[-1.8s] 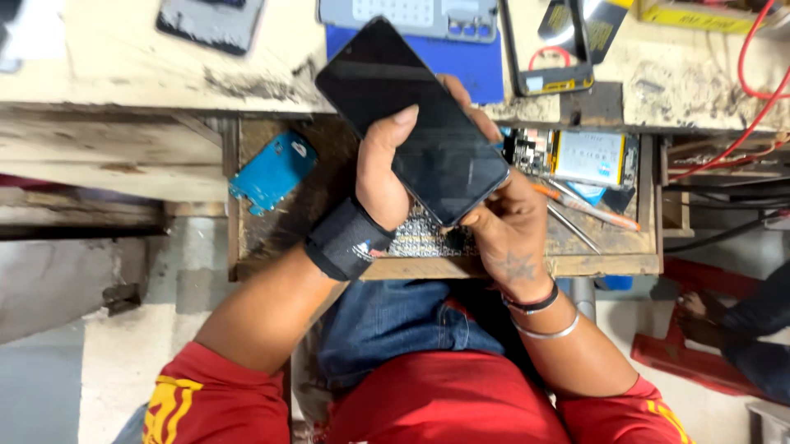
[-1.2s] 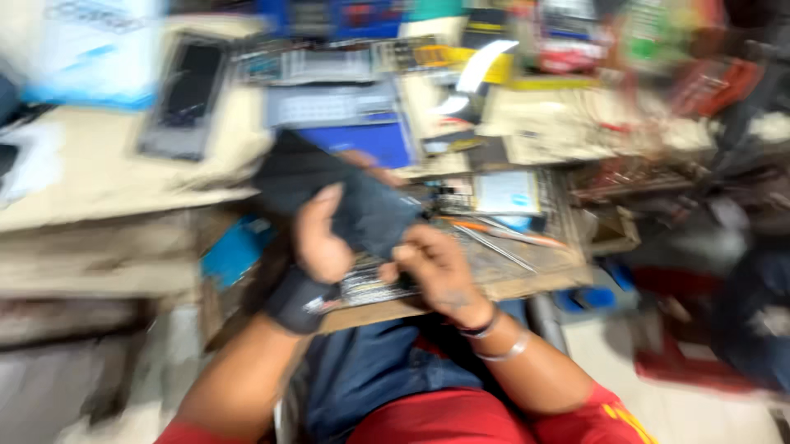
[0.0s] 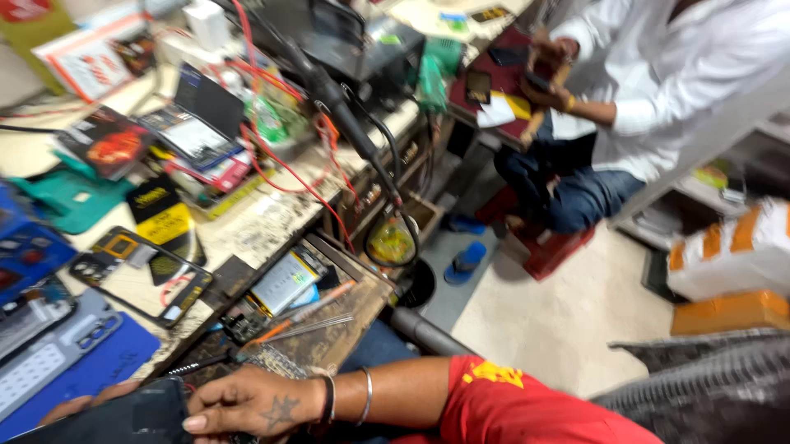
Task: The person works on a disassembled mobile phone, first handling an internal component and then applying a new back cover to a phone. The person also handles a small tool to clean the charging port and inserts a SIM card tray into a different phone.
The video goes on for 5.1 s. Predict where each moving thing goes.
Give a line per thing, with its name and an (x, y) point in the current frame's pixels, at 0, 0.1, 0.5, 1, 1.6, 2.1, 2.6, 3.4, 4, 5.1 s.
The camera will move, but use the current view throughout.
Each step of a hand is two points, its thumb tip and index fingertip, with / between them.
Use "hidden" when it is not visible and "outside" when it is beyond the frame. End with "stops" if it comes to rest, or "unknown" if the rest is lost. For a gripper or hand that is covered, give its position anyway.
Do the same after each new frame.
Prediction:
black smartphone: (111, 419) (119, 431) outside outside outside (61, 441) (64, 439) outside outside (67, 432)
left hand: (59, 398)/(83, 357) (56, 398)/(81, 357) outside/(78, 402) outside/(89, 393) outside/(65, 384) outside/(79, 399) outside/(76, 398) outside/(53, 408) outside/(53, 408) outside/(69, 392)
right hand: (196, 431)/(212, 441) (196, 443)/outside (188, 426)/(201, 438) (193, 432)/(212, 436) (199, 423)/(206, 428) (195, 436)/(201, 438) (195, 424)/(201, 431) (184, 410)/(194, 421) (189, 404)/(193, 413) (202, 418)/(207, 426)

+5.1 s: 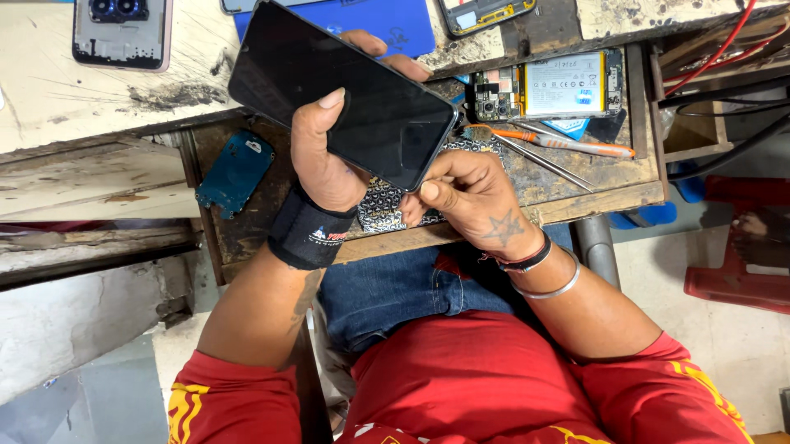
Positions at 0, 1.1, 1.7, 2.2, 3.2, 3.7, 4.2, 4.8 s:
black smartphone: (343, 96) (348, 102) (347, 102) (345, 92) (353, 108) (354, 106) (354, 101) (359, 100)
left hand: (331, 98)/(373, 56) (331, 100)/(376, 62) (330, 100)/(377, 65) (321, 98)/(371, 62) (333, 104)/(380, 75) (331, 103)/(382, 75) stops
right hand: (428, 187)/(419, 195) (421, 193)/(418, 201) (418, 195)/(417, 203) (421, 182)/(426, 192) (423, 182)/(405, 185) (422, 178)/(409, 187) (422, 176)/(408, 183) (430, 173)/(415, 176)

